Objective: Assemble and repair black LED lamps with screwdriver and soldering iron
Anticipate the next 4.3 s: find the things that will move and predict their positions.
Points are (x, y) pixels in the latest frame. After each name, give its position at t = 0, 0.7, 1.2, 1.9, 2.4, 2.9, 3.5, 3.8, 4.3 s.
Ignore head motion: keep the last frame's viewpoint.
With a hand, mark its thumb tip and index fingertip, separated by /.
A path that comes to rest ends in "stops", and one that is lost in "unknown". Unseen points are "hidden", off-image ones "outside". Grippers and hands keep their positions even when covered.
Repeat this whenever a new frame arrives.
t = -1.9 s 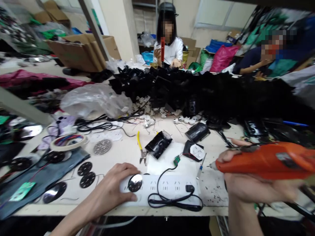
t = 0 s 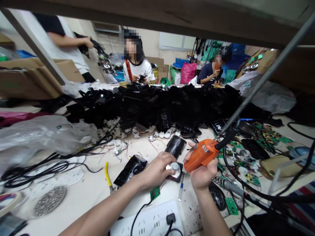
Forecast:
orange electric screwdriver: (202, 155) (213, 160) (203, 161) (191, 155) (197, 155) (198, 157) (177, 151) (176, 151) (173, 150)
black lamp base with silver plate: (175, 172) (170, 177) (170, 178) (170, 177) (168, 178) stops
small round silver motor: (175, 167) (169, 172) (169, 173) (169, 173) (168, 174) (167, 174) (167, 175) (167, 175) hidden
left hand: (175, 171)/(178, 164) (172, 180)/(173, 171) (171, 178)/(174, 170) (171, 179)/(173, 170) (167, 182)/(173, 166) (164, 177)/(165, 182) (165, 179)/(168, 170) stops
right hand: (216, 156)/(192, 145) (233, 165)/(196, 148) (217, 167)/(188, 152) (206, 162)/(177, 151) (215, 158)/(184, 147) (218, 160)/(177, 147) (190, 153)/(164, 147) (188, 153)/(163, 150) (185, 152)/(161, 154)

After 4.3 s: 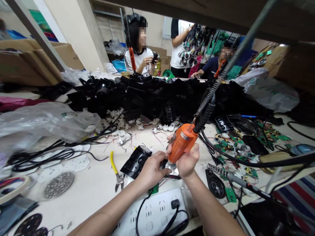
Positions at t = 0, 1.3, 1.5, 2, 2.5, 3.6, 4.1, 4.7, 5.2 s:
orange electric screwdriver: (182, 142) (214, 154) (215, 153) (233, 157) (203, 134) (213, 134) stops
left hand: (169, 170)/(173, 162) (173, 169)/(172, 173) (173, 168)/(172, 172) (173, 170)/(169, 176) (167, 172)/(165, 178) (162, 168)/(158, 172) (151, 176)/(144, 178) (151, 169)/(147, 172) (156, 170)/(149, 173)
right hand: (197, 144)/(170, 146) (228, 153)/(194, 142) (230, 153)/(195, 142) (254, 156)/(206, 143) (204, 146)/(205, 141) (177, 168)/(168, 165) (148, 133)/(149, 129) (179, 165)/(174, 159) (178, 167)/(168, 162)

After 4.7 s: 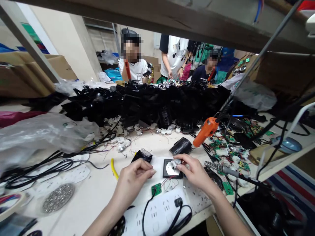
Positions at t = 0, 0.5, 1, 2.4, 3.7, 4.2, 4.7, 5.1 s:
orange electric screwdriver: (206, 132) (206, 132) (206, 132) (210, 149) (195, 142) (192, 141) (213, 143) (198, 143)
left hand: (154, 170)/(150, 174) (158, 171)/(152, 175) (163, 171)/(158, 176) (171, 174)/(172, 181) (172, 169)/(170, 173) (172, 167)/(170, 172) (174, 167)/(172, 169) (171, 168)/(172, 165)
right hand: (179, 165)/(174, 160) (178, 167)/(169, 163) (205, 150)/(215, 139) (183, 151)/(186, 145) (209, 144)/(181, 138) (207, 144)/(179, 141) (238, 149)/(188, 138) (212, 148)/(178, 139)

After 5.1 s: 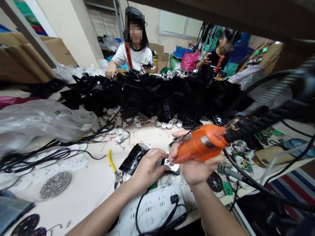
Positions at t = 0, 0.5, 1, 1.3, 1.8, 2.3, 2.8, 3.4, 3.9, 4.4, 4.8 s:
orange electric screwdriver: (201, 144) (183, 139) (176, 138) (201, 138) (205, 152) (202, 148) (199, 147) (198, 146) (212, 147) (190, 144) (184, 143)
left hand: (168, 165)/(170, 162) (169, 168)/(169, 161) (169, 168)/(171, 159) (170, 168)/(173, 157) (172, 165)/(174, 163) (171, 166)/(173, 162) (171, 166)/(173, 164) (171, 169)/(177, 158) (177, 163)/(176, 158) (172, 170)/(173, 161) (172, 170)/(171, 162)
right hand: (218, 152)/(177, 136) (200, 144)/(169, 134) (190, 140)/(163, 143) (220, 144)/(179, 132) (223, 157)/(188, 145) (220, 155)/(184, 140) (215, 152)/(182, 141) (214, 150)/(181, 140) (231, 155)/(190, 138) (205, 149)/(172, 137) (197, 148)/(169, 139)

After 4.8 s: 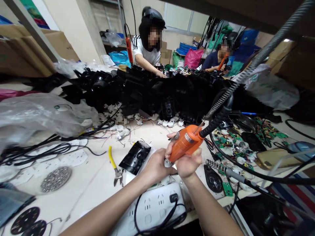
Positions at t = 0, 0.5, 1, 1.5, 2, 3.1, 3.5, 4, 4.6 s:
orange electric screwdriver: (186, 143) (177, 140) (176, 135) (202, 143) (196, 142) (205, 152) (201, 153) (202, 154) (210, 153)
left hand: (172, 168)/(171, 161) (171, 167)/(171, 159) (172, 166)/(170, 157) (174, 167)/(173, 155) (174, 168)/(174, 156) (172, 164)/(173, 163) (168, 163)/(172, 164) (169, 163)/(173, 165) (172, 164)/(176, 160)
right hand: (199, 148)/(170, 137) (190, 143)/(163, 144) (190, 134)/(161, 137) (229, 149)/(183, 138) (216, 149)/(179, 138) (225, 159)/(185, 145) (218, 161)/(184, 149) (220, 160)/(183, 147) (231, 164)/(188, 144)

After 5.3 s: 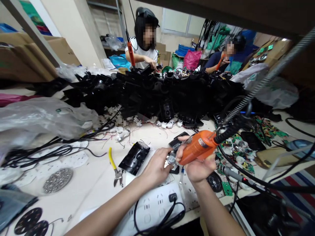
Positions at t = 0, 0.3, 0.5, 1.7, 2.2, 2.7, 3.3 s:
orange electric screwdriver: (198, 147) (199, 146) (196, 145) (183, 142) (180, 139) (176, 133) (200, 142)

